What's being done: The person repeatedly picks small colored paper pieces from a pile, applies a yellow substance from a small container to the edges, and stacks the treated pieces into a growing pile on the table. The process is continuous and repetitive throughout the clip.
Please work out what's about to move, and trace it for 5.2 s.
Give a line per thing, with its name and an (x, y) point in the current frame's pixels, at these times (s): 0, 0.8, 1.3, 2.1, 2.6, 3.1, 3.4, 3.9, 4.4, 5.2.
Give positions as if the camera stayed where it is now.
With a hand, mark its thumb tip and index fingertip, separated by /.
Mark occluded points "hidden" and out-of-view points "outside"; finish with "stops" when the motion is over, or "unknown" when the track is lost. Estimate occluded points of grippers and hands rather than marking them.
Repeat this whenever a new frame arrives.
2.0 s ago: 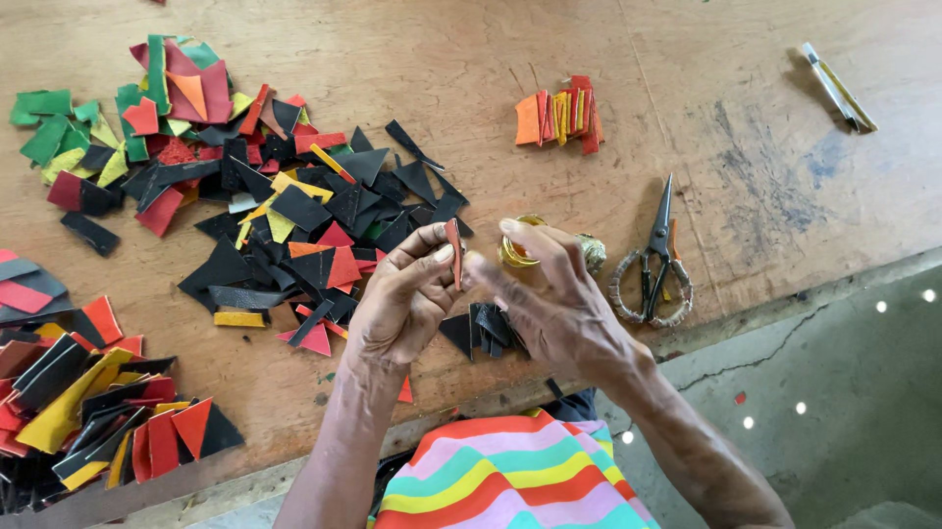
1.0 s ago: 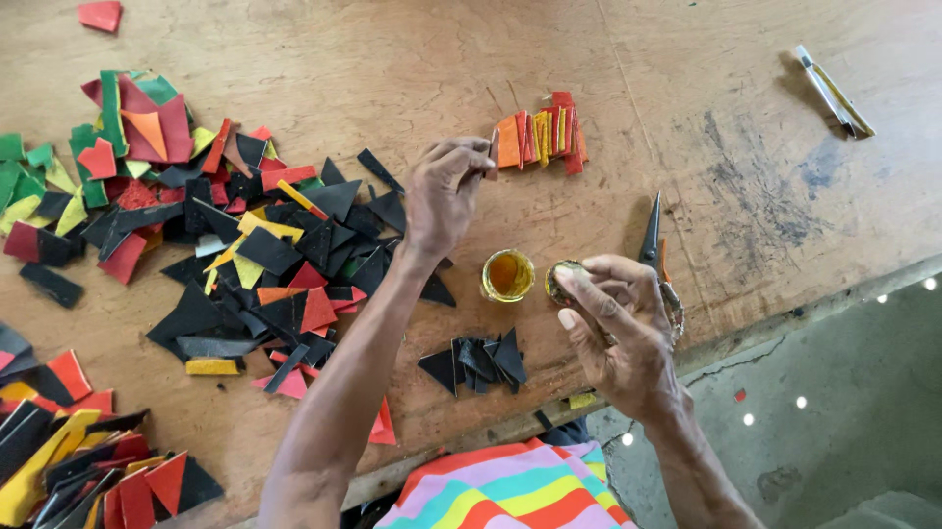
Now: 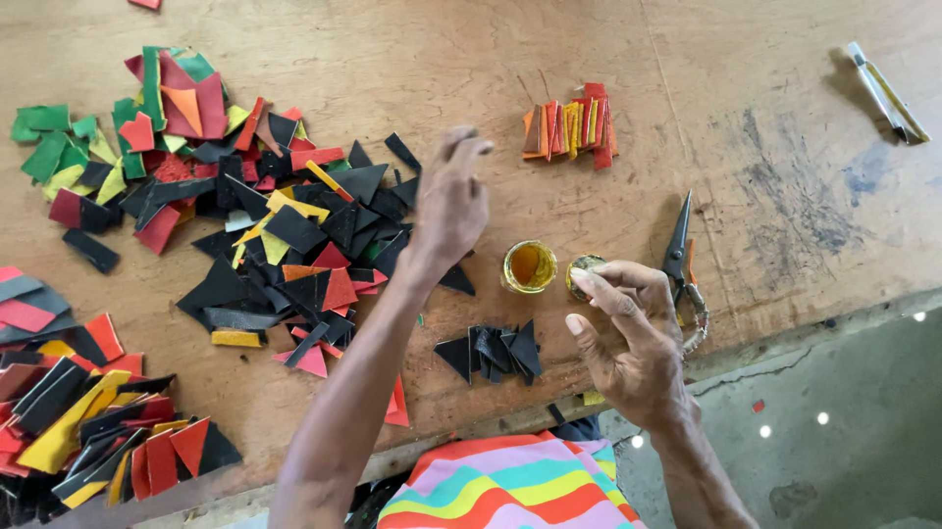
red-orange rectangular piece: (318, 156) (313, 167) (397, 246) (442, 290) (454, 295) (472, 311) (470, 310) (466, 299) (465, 334) (435, 310)
left hand: (477, 174)/(487, 144) (281, 191)/(299, 165) (398, 264)/(388, 259) (432, 303)/(429, 275) (443, 305)/(445, 274) (453, 321)/(462, 289) (452, 319)/(461, 285) (448, 310)/(455, 276) (449, 346)/(454, 286) (430, 314)/(419, 293)
right hand: (572, 320)/(581, 277) (535, 340)/(535, 298) (531, 332)/(528, 273) (524, 308)/(521, 271) (535, 323)/(534, 289) (506, 365)/(491, 292) (506, 379)/(477, 340) (501, 365)/(464, 334) (543, 299)/(523, 241) (546, 324)/(546, 290)

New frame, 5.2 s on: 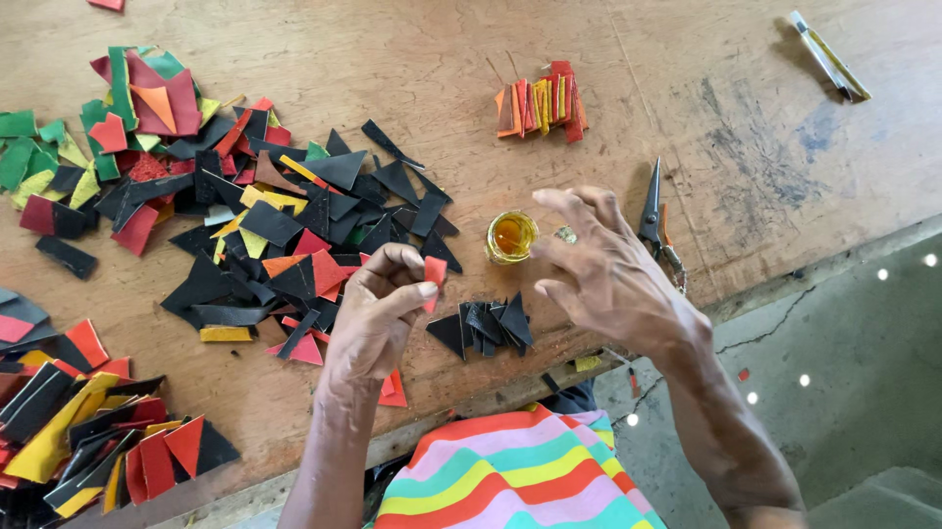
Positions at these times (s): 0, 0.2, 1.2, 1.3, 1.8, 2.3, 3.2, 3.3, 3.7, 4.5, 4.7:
red-orange rectangular piece: (433, 281) (443, 273) (451, 278) (452, 278) (457, 273) (485, 151) (502, 108) (501, 109) (504, 116) stops
left hand: (428, 286)/(415, 266) (436, 276)/(420, 255) (439, 271)/(434, 249) (436, 271)/(432, 250) (442, 275)/(442, 240) (477, 170)/(480, 153) (486, 130)/(496, 118) (491, 133)/(493, 115) (455, 135)/(441, 129) (262, 238)/(228, 217) (298, 243)/(266, 209)
right hand: (544, 288)/(542, 254) (558, 284)/(570, 233) (496, 354)/(463, 293) (492, 350)/(460, 307) (490, 315)/(458, 285) (571, 270)/(592, 208) (573, 270)/(586, 215) (568, 272)/(579, 218) (559, 286)/(573, 229) (519, 305)/(522, 247) (517, 309)/(519, 250)

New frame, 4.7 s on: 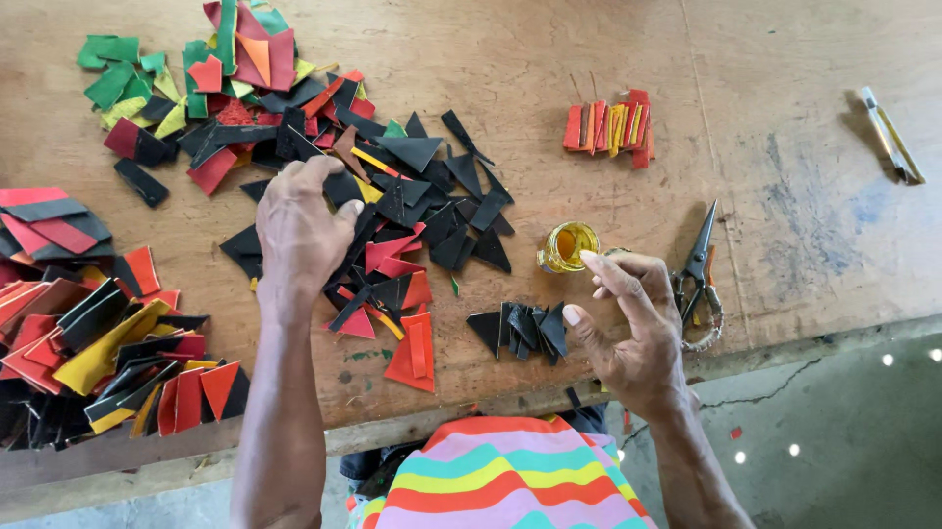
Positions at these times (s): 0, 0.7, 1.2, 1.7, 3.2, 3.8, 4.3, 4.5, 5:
yellow rectangular piece: hidden hidden hidden (345, 192) (405, 245) (414, 243) (465, 242) (471, 242) (514, 268)
left hand: (359, 211)/(337, 173) (366, 216)/(303, 152) (367, 207)/(359, 177) (379, 199)/(358, 167) (316, 180)/(306, 134) (419, 239)/(413, 221) (465, 263)/(466, 239) (469, 267)/(467, 241) (497, 277)/(503, 248)
right hand: (569, 313)/(587, 256) (559, 315)/(572, 263) (556, 316)/(568, 266) (558, 311)/(569, 265) (570, 314)/(581, 270) (579, 305)/(588, 254) (563, 295)/(574, 262) (581, 295)/(587, 260) (556, 343)/(569, 261)

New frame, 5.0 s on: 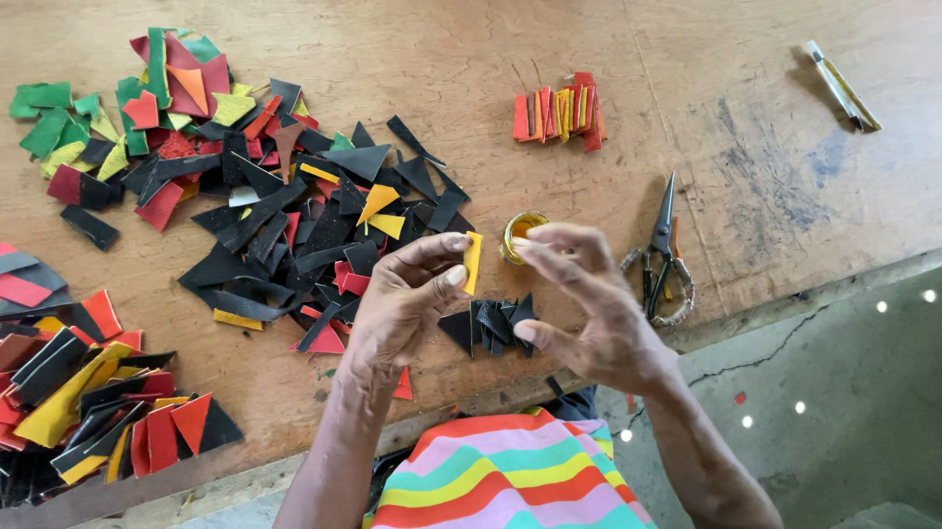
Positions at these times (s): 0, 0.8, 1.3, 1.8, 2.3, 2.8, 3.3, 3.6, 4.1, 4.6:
yellow rectangular piece: (473, 263) (470, 262) (479, 277) (474, 282) (474, 290) (465, 284) (494, 171) (517, 119) stops
left hand: (456, 274)/(460, 245) (455, 271)/(456, 243) (482, 287)/(463, 246) (468, 290)/(467, 251) (468, 292)/(471, 244) (460, 286)/(459, 241) (479, 174)/(486, 169) (502, 128)/(511, 118) (501, 138)/(524, 124) (372, 216)/(373, 197)
right hand: (518, 333)/(518, 250) (494, 352)/(473, 297) (503, 286)/(539, 217) (513, 323)/(502, 267) (514, 321)/(492, 287) (518, 326)/(489, 312) (587, 256)/(593, 208) (617, 260)/(629, 217) (605, 272)/(622, 224) (545, 301)/(542, 251)

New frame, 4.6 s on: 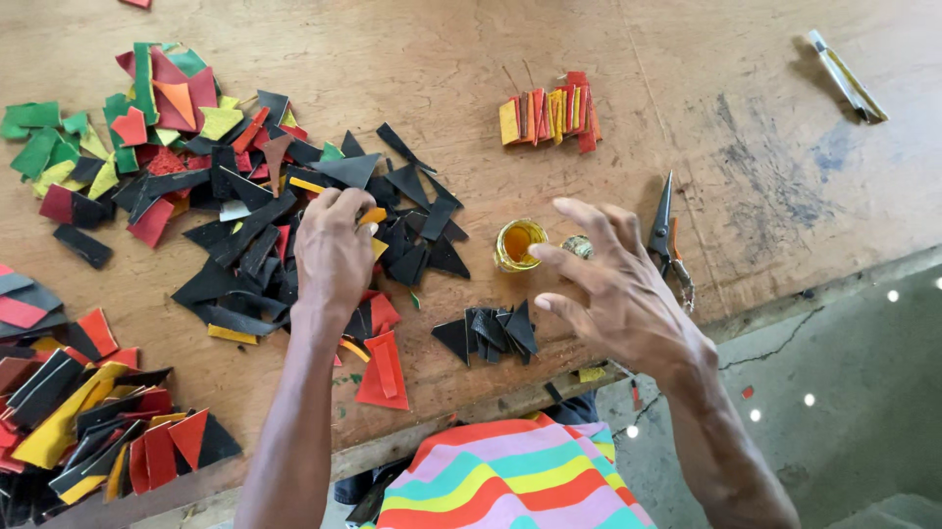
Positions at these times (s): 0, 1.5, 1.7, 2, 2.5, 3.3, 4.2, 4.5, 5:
pink-red tapered piece: hidden hidden hidden hidden (357, 255) (357, 255) (357, 255) (357, 255) (384, 237)
orange-yellow triangular piece: (372, 216) (52, 71) stops
red and black piece: (381, 313) (381, 313) (381, 313) (381, 313) (386, 310) (246, 348) (184, 375) stops
left hand: (367, 223)/(368, 204) (258, 242)/(248, 212) (343, 294)/(323, 266) (345, 272)/(331, 262) (379, 318)/(372, 292) (232, 338)/(225, 322) (298, 346)/(278, 339) (340, 269)/(311, 244) (362, 241)/(348, 236)
right hand: (542, 307)/(538, 257) (542, 298)/(536, 246) (538, 299)/(535, 248) (539, 298)/(533, 245) (543, 295)/(537, 243) (500, 300)/(486, 249) (506, 307)/(488, 255) (507, 304)/(489, 251) (526, 292)/(511, 238)

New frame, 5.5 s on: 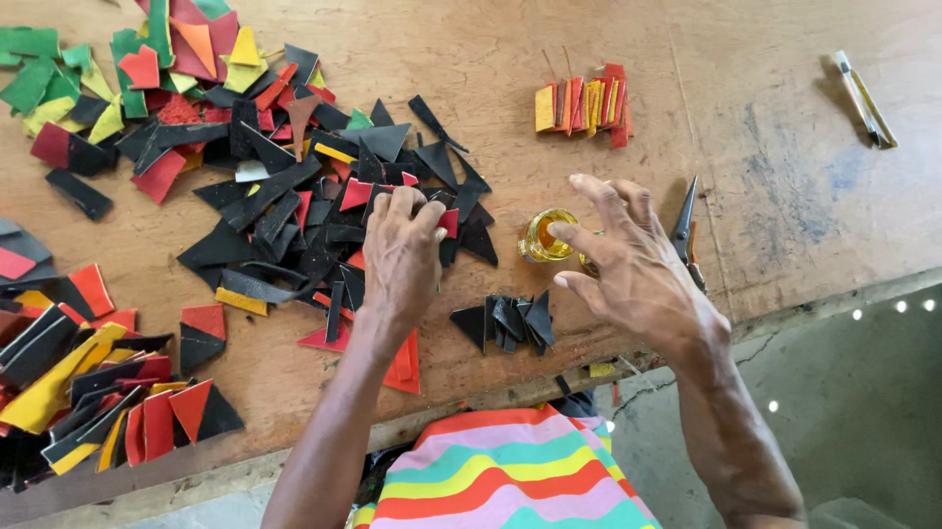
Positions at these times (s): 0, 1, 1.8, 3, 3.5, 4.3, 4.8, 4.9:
pink-red tapered piece: (446, 222) (499, 248) (507, 257) (505, 269) (504, 261) (506, 269) (528, 121) (530, 115)
left hand: (438, 231)/(442, 210) (486, 252)/(488, 224) (496, 259)/(502, 226) (496, 277)/(500, 233) (499, 269)/(503, 228) (508, 285)/(506, 260) (518, 128)/(528, 112) (519, 119)/(530, 103)
right hand: (560, 284)/(554, 231) (581, 283)/(596, 236) (533, 366)/(518, 312) (530, 306)/(537, 241) (528, 311)/(529, 254) (579, 242)/(576, 194) (648, 262)/(666, 222) (648, 264)/(668, 224)

